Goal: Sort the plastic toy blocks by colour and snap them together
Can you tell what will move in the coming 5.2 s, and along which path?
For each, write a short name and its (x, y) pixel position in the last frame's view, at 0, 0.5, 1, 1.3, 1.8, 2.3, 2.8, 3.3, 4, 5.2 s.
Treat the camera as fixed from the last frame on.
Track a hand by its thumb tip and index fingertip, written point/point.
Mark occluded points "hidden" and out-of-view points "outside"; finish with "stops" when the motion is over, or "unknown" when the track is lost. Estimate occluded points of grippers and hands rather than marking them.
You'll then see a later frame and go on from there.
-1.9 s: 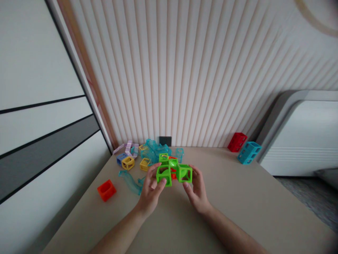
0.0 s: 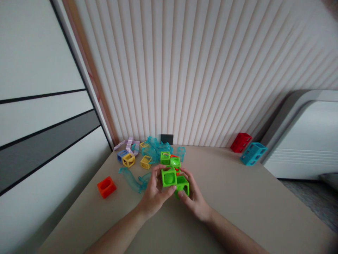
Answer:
green plastic cube block: (169, 178) (174, 180) (193, 165) (189, 164) (187, 166) (189, 163) (187, 161) (185, 161) (184, 162) (190, 159)
green plastic cube block: (183, 186) (185, 189) (190, 179) (187, 179) (185, 181) (188, 178) (186, 176) (186, 176) (185, 177) (188, 174)
green plastic cube block: (175, 163) (175, 163) (175, 163) (175, 163) (175, 169) (176, 169) (172, 172) (171, 171) (171, 173) (173, 179)
left hand: (174, 186)/(165, 169) (177, 191)/(171, 167) (171, 184)/(171, 165) (169, 181)/(173, 168) (173, 176)/(172, 172) (172, 176)/(171, 169) (166, 175)/(171, 164) (164, 176)/(168, 163) (165, 176)/(168, 162) (168, 179)/(171, 169)
right hand: (180, 192)/(179, 171) (179, 187)/(175, 178) (194, 169)/(189, 166) (191, 169)/(185, 167) (188, 170)/(183, 168) (191, 168)/(185, 167) (190, 165)/(183, 165) (189, 166)/(182, 165) (187, 167)/(184, 165) (192, 164)/(187, 162)

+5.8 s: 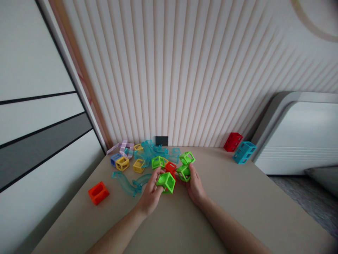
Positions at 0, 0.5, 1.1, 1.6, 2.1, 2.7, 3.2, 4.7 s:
green plastic cube block: (187, 159) (194, 158) (186, 162) (185, 162) (185, 162) (186, 163) (176, 169) (169, 177)
green plastic cube block: (184, 173) (190, 172) (184, 180) (183, 179) (184, 179) (186, 179) (183, 184) (180, 192)
green plastic cube block: (166, 183) (167, 183) (166, 182) (166, 181) (166, 180) (168, 180) (169, 182) (167, 193)
right hand: (189, 163)/(185, 162) (196, 164)/(190, 164) (189, 170)/(179, 172) (188, 168)/(179, 173) (189, 168)/(179, 174) (189, 169)/(184, 168) (179, 178)/(178, 172) (176, 189)/(176, 174)

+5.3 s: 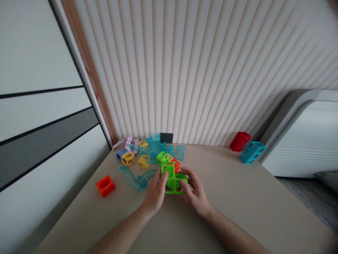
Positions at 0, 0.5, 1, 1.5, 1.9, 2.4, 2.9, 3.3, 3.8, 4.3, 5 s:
green plastic cube block: (168, 170) (169, 169) (172, 169) (170, 172) (170, 177) (165, 176) (165, 176) (177, 186) (176, 182) (172, 177) (179, 188)
green plastic cube block: (181, 183) (182, 182) (183, 181) (183, 183) (183, 183) (180, 181) (179, 186) (189, 204) (187, 200) (184, 193) (191, 209)
green plastic cube block: (168, 186) (170, 184) (171, 182) (170, 186) (170, 188) (166, 187) (165, 187) (174, 198) (173, 194) (170, 189) (175, 200)
green plastic cube block: (163, 158) (163, 158) (163, 158) (163, 158) (163, 158) (163, 158) (163, 158) (163, 158) (170, 152) (174, 151) (182, 148)
left hand: (166, 171)/(169, 166) (168, 171)/(171, 165) (170, 172)/(173, 168) (176, 180)/(171, 169) (177, 189)/(168, 173) (174, 186)/(165, 173) (173, 186)/(167, 172) (181, 205)/(179, 185) (180, 199)/(177, 177) (178, 190)/(176, 172) (182, 210)/(183, 185)
right hand: (182, 181)/(180, 170) (183, 179)/(180, 173) (184, 179)/(181, 172) (184, 185)/(182, 171) (180, 190)/(178, 174) (179, 191)/(178, 170) (187, 165)/(180, 163) (160, 168)/(163, 155) (169, 156)/(170, 152) (175, 149)/(173, 150) (184, 146)/(179, 149)

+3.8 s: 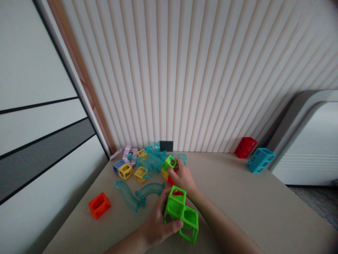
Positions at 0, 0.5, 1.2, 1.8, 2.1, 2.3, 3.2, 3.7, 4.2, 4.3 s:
green plastic cube block: (176, 201) (173, 195) (181, 208) (176, 194) (170, 187) (170, 188) (163, 184) stops
green plastic cube block: (190, 224) (187, 215) (195, 236) (189, 209) (183, 200) (183, 206) (178, 201) stops
green plastic cube block: (173, 216) (171, 210) (177, 224) (175, 207) (170, 202) (169, 204) (164, 201) stops
green plastic cube block: (170, 164) (174, 162) (182, 159) (188, 160) (195, 178) (186, 187) (176, 185) stops
left hand: (181, 224)/(178, 193) (180, 212)/(177, 188) (185, 239)/(185, 204) (182, 210)/(178, 187) (178, 198)/(172, 180) (178, 201)/(172, 180) (170, 192)/(163, 176) (167, 189)/(165, 178) stops
right hand: (169, 168)/(170, 163) (175, 159)/(174, 161) (185, 156)/(180, 160) (190, 157)/(188, 154) (196, 176)/(193, 167) (189, 186)/(186, 172) (181, 191)/(179, 173) (182, 191)/(174, 184) stops

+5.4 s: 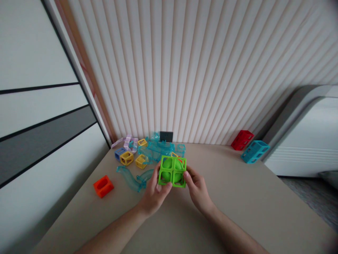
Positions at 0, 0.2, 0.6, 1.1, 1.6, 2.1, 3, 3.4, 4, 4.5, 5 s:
green plastic cube block: (167, 164) (171, 162) (170, 164) (164, 165) (163, 166) (163, 166) (162, 167) stops
green plastic cube block: (179, 179) (184, 177) (183, 179) (176, 181) (174, 183) (174, 183) (174, 183) (175, 184) stops
green plastic cube block: (165, 178) (170, 177) (169, 179) (163, 180) (162, 181) (162, 182) (162, 182) (162, 183) stops
left hand: (170, 180)/(164, 160) (173, 188)/(166, 161) (172, 186)/(166, 163) (162, 169)/(162, 158) (159, 170)/(161, 161) (160, 169)/(163, 163) (171, 175)/(164, 163) (172, 175)/(166, 164) (169, 174)/(163, 167) (173, 179)/(165, 165) (172, 178)/(164, 165)
right hand: (184, 171)/(177, 165) (188, 168)/(182, 162) (187, 170)/(181, 164) (184, 173)/(179, 165) (181, 174)/(178, 168) (181, 179)/(178, 166) (180, 178)/(175, 166) (179, 177)/(172, 170) (179, 180)/(173, 170) stops

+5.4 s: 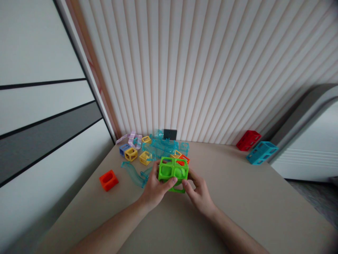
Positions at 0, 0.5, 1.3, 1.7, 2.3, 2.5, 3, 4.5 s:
green plastic cube block: (167, 169) (167, 168) (173, 162) (176, 171) (189, 170) (194, 168) (219, 146) (231, 138)
green plastic cube block: (180, 186) (179, 184) (184, 174) (185, 177) (186, 178) (184, 179) (207, 155) (222, 141)
green plastic cube block: (166, 183) (166, 182) (174, 177) (176, 185) (187, 186) (191, 184) (213, 155) (230, 142)
green plastic cube block: (181, 169) (180, 168) (183, 160) (184, 162) (187, 159) (186, 163) (214, 145) (223, 137)
left hand: (176, 177)/(168, 163) (176, 175)/(167, 162) (167, 166)/(168, 161) (175, 178)/(173, 166) (170, 175)/(177, 163) (168, 171)/(176, 163) (170, 173)/(180, 178) (171, 175)/(179, 185)
right hand: (182, 180)/(178, 169) (182, 179)/(177, 170) (188, 170)/(190, 159) (179, 183)/(192, 158) (194, 178)/(192, 158) (200, 174)/(192, 159) (214, 156)/(228, 146) (219, 143)/(236, 143)

